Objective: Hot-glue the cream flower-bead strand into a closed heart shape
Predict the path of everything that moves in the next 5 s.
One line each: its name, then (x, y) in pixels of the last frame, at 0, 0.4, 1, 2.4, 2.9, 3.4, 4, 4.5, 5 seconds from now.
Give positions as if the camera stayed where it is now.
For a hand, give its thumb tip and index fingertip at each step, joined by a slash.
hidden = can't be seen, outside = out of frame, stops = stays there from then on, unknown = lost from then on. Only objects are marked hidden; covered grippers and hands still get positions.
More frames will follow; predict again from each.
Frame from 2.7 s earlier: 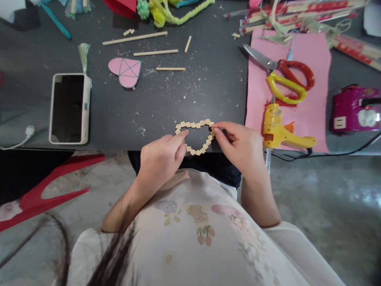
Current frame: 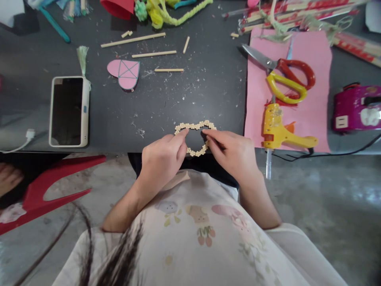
left hand: (180, 142)/(186, 131) (181, 142)/(187, 132) (184, 144)/(191, 133) (176, 127)/(181, 121) (180, 128)/(184, 124) (181, 128)/(184, 124) (182, 146)/(181, 122) (182, 146)/(184, 122) (182, 146)/(186, 133)
right hand: (209, 138)/(202, 131) (205, 139)/(198, 131) (206, 139)/(198, 131) (224, 128)/(217, 123) (216, 139)/(207, 137) (217, 140)/(207, 138) (216, 143)/(212, 121) (215, 143)/(210, 122) (215, 142)/(209, 122)

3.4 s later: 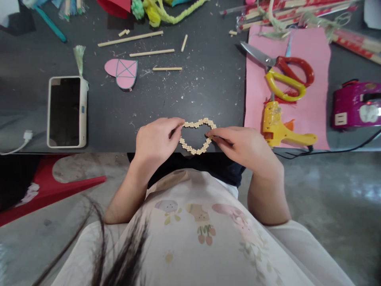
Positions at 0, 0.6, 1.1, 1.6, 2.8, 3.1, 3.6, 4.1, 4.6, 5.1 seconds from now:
left hand: (180, 127)/(183, 123) (182, 146)/(181, 121) (182, 145)/(183, 121) (182, 145)/(185, 132) (182, 140)/(185, 140) stops
right hand: (216, 139)/(206, 136) (216, 142)/(212, 120) (215, 141)/(210, 121) (215, 141)/(209, 121) (189, 148)/(191, 148) (189, 147)/(191, 149) (190, 147)/(190, 147) (191, 146)/(191, 147) (190, 147)/(190, 145) (204, 164)/(210, 175)

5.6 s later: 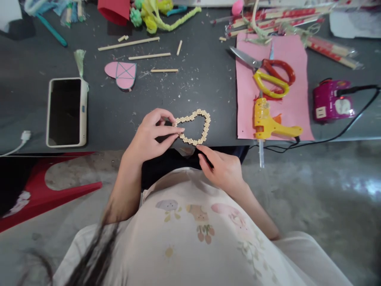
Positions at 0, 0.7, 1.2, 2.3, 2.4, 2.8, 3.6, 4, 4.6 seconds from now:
left hand: (176, 133)/(184, 132) (158, 124)/(169, 128) (159, 125)/(169, 128) (161, 125)/(170, 128) (160, 125)/(170, 128) (176, 140)/(181, 136) (168, 134)/(175, 127) (168, 133)/(175, 127) (173, 122)/(174, 118)
right hand: (202, 155)/(198, 147) (199, 159)/(195, 157) (199, 159)/(195, 157) (199, 158)/(194, 159) (200, 159)/(195, 159) (209, 143)/(210, 139) (206, 146)/(204, 144) (206, 146)/(204, 144) (209, 121)/(210, 121)

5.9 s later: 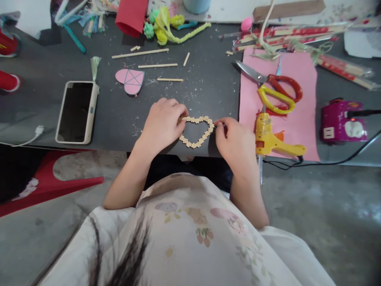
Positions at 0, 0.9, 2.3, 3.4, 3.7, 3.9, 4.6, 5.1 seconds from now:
left hand: (183, 119)/(185, 118) (172, 125)/(176, 125) (178, 133)/(182, 132) (180, 133)/(183, 132) (182, 133)/(182, 133) (184, 134)/(185, 134) stops
right hand: (220, 124)/(215, 125) (186, 143)/(190, 143) (184, 138)/(186, 143) (183, 139)/(187, 140) (185, 139)/(189, 140) (187, 139)/(192, 140) (193, 135)/(195, 142) (191, 137)/(192, 141)

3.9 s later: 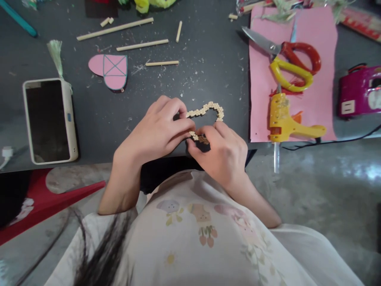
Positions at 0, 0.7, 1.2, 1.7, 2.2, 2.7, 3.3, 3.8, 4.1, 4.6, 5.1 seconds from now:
right hand: (195, 137)/(199, 136) (201, 132)/(203, 139) (199, 133)/(200, 138) (198, 137)/(201, 134) (195, 138)/(201, 137) (198, 136)/(202, 137) (201, 141)/(204, 141) (198, 140)/(200, 137) (217, 139)/(216, 133) (285, 140)/(302, 117) (289, 131)/(289, 113)

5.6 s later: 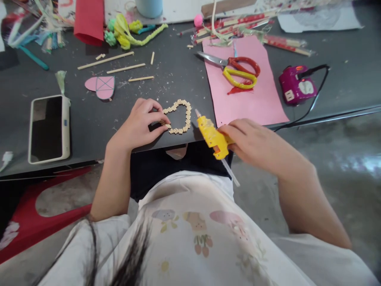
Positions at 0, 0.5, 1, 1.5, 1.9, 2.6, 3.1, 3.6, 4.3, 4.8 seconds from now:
yellow hot glue gun: (215, 138) (194, 150) stops
right hand: (231, 142)/(219, 133) (210, 147)/(200, 144) (205, 148)/(198, 143) (206, 148)/(199, 143) stops

